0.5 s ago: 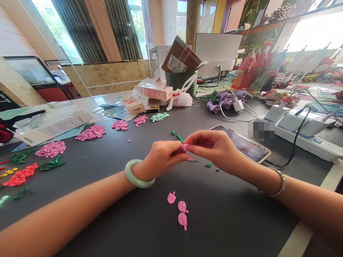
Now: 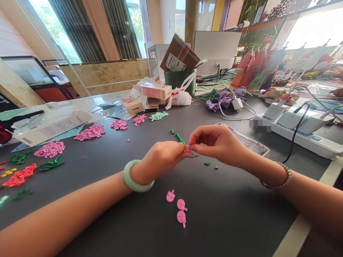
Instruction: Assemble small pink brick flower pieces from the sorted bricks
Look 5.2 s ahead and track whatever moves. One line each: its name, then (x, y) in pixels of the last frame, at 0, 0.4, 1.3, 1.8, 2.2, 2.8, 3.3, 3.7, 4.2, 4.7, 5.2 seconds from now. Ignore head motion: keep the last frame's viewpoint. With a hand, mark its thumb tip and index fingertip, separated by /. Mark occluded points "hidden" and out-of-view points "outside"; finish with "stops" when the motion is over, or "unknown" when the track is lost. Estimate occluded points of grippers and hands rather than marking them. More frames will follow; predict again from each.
round pink brick petal: (188, 149) (188, 150) (189, 151) (190, 153) (190, 153) (190, 151) (188, 155) (184, 150) (185, 167) (186, 179) (186, 181)
left hand: (192, 154)/(179, 159) (191, 156)/(174, 163) (189, 156)/(180, 164) (189, 158)/(181, 165) (188, 159)/(182, 165) (190, 155)/(183, 160) (188, 163)/(186, 161) (185, 154)/(181, 158) (162, 129)/(156, 138) (100, 133)/(102, 130) (101, 140)/(102, 134)
right hand: (190, 150)/(192, 151) (188, 157)/(188, 153) (188, 156)/(188, 154) (189, 158)/(188, 156) (187, 159)/(186, 158) (188, 151)/(188, 154) (189, 159)/(187, 158) (185, 157)/(183, 154) (188, 165)/(186, 174) (195, 183)/(195, 188) (196, 187)/(191, 189)

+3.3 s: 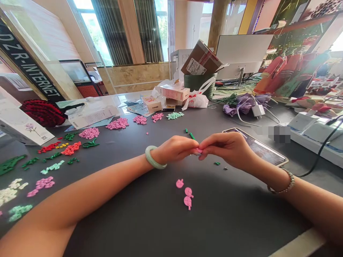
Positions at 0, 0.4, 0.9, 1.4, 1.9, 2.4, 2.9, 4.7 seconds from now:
round pink brick petal: (199, 151) (196, 145) (195, 160) (195, 173) (195, 175) (195, 174) (197, 176) (199, 177)
partly built pink brick petal: hidden hidden hidden hidden hidden hidden (166, 158) (169, 164)
small flat pink brick: hidden hidden hidden hidden hidden hidden (166, 162) (162, 170)
left hand: (199, 155)/(196, 155) (197, 147)/(192, 152) (178, 126)/(171, 133) (127, 124)/(128, 122) (126, 130)/(127, 125) (137, 148)/(139, 136) (157, 181)/(168, 160) (166, 167)/(170, 151)
right hand: (200, 151)/(198, 152) (197, 149)/(195, 147) (198, 158)/(196, 166) (203, 177)/(202, 181) (203, 180)/(198, 181) (203, 179)/(198, 180) (200, 180)/(203, 180) (166, 113)/(163, 112)

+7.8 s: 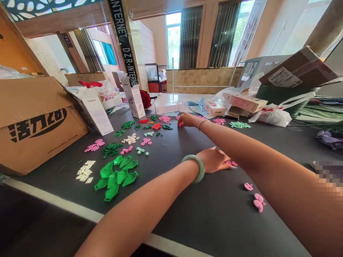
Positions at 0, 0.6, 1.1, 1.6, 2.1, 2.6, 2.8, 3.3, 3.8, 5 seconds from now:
partly built pink brick petal: (234, 164) (234, 164) (235, 162) (234, 157) (244, 150) (256, 156) (256, 156) (279, 154) (281, 153) (285, 157)
left hand: (233, 165)/(235, 160) (234, 166)/(227, 154) (239, 167)/(221, 161) (235, 158)/(220, 155) (250, 154)/(238, 153) (265, 163)/(248, 161) (264, 163)/(247, 160) (286, 163)/(265, 159) (294, 161)/(267, 158) (285, 158)/(270, 161)

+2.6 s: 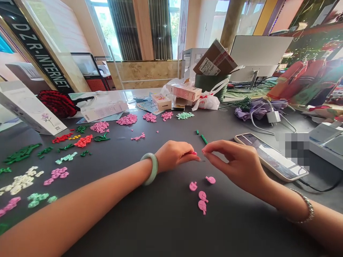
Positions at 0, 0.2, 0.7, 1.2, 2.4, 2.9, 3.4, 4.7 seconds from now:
partly built pink brick petal: (195, 153) (195, 154) (210, 148) (211, 147) (213, 151) (214, 153) (215, 153) (214, 147)
left hand: (201, 160)/(191, 159) (201, 161)/(190, 158) (216, 157)/(202, 153) (220, 154)/(203, 154) (214, 153)/(206, 156) (216, 157)/(205, 159) (218, 157)/(206, 159) (215, 141)/(204, 156)
right hand: (210, 151)/(206, 157) (208, 153)/(202, 157) (215, 148)/(212, 150) (217, 146)/(211, 151) (221, 147)/(215, 150) (219, 149)/(214, 154) (221, 150)/(214, 156) (214, 147)/(216, 149)

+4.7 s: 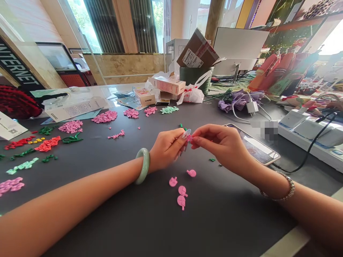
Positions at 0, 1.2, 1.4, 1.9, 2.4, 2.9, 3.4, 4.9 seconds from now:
left hand: (190, 133)/(182, 151) (192, 135)/(184, 153) (192, 136)/(184, 154) (193, 132)/(183, 150) (192, 139)/(183, 155) (195, 143)/(184, 156) (189, 133)/(180, 148) (190, 136)/(183, 155)
right hand: (190, 139)/(193, 142) (187, 140)/(191, 143) (188, 139)/(191, 144) (188, 141)/(190, 140) (187, 147)/(192, 146) (190, 146)/(190, 150) (184, 142)/(186, 142) (187, 145)/(193, 145)

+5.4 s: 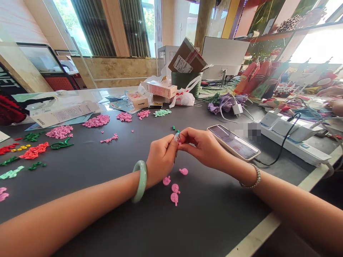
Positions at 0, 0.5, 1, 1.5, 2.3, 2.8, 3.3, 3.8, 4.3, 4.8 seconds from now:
partly built pink brick petal: (179, 143) (180, 143) (179, 145) (180, 147) (180, 149) (180, 144) (184, 157) (170, 139) (171, 138) (178, 144)
tiny pink brick: (132, 131) (132, 131) (132, 131) (132, 131) (132, 131) (132, 131) (132, 131) (147, 131) (175, 132) (179, 142)
left hand: (178, 137)/(174, 155) (180, 137)/(175, 155) (181, 138)/(177, 156) (187, 139)/(177, 157) (187, 138)/(178, 159) (187, 139)/(179, 155) (186, 149)/(175, 166) (170, 130)/(165, 151) (172, 128)/(167, 147) (177, 137)/(173, 156)
right hand: (177, 145)/(183, 146) (178, 145)/(184, 147) (179, 144)/(180, 149) (180, 147)/(181, 152) (181, 153)/(184, 155) (182, 148)/(182, 152) (141, 128)/(137, 129) (138, 127)/(138, 132) (173, 135)/(178, 135) (180, 144)/(181, 147)

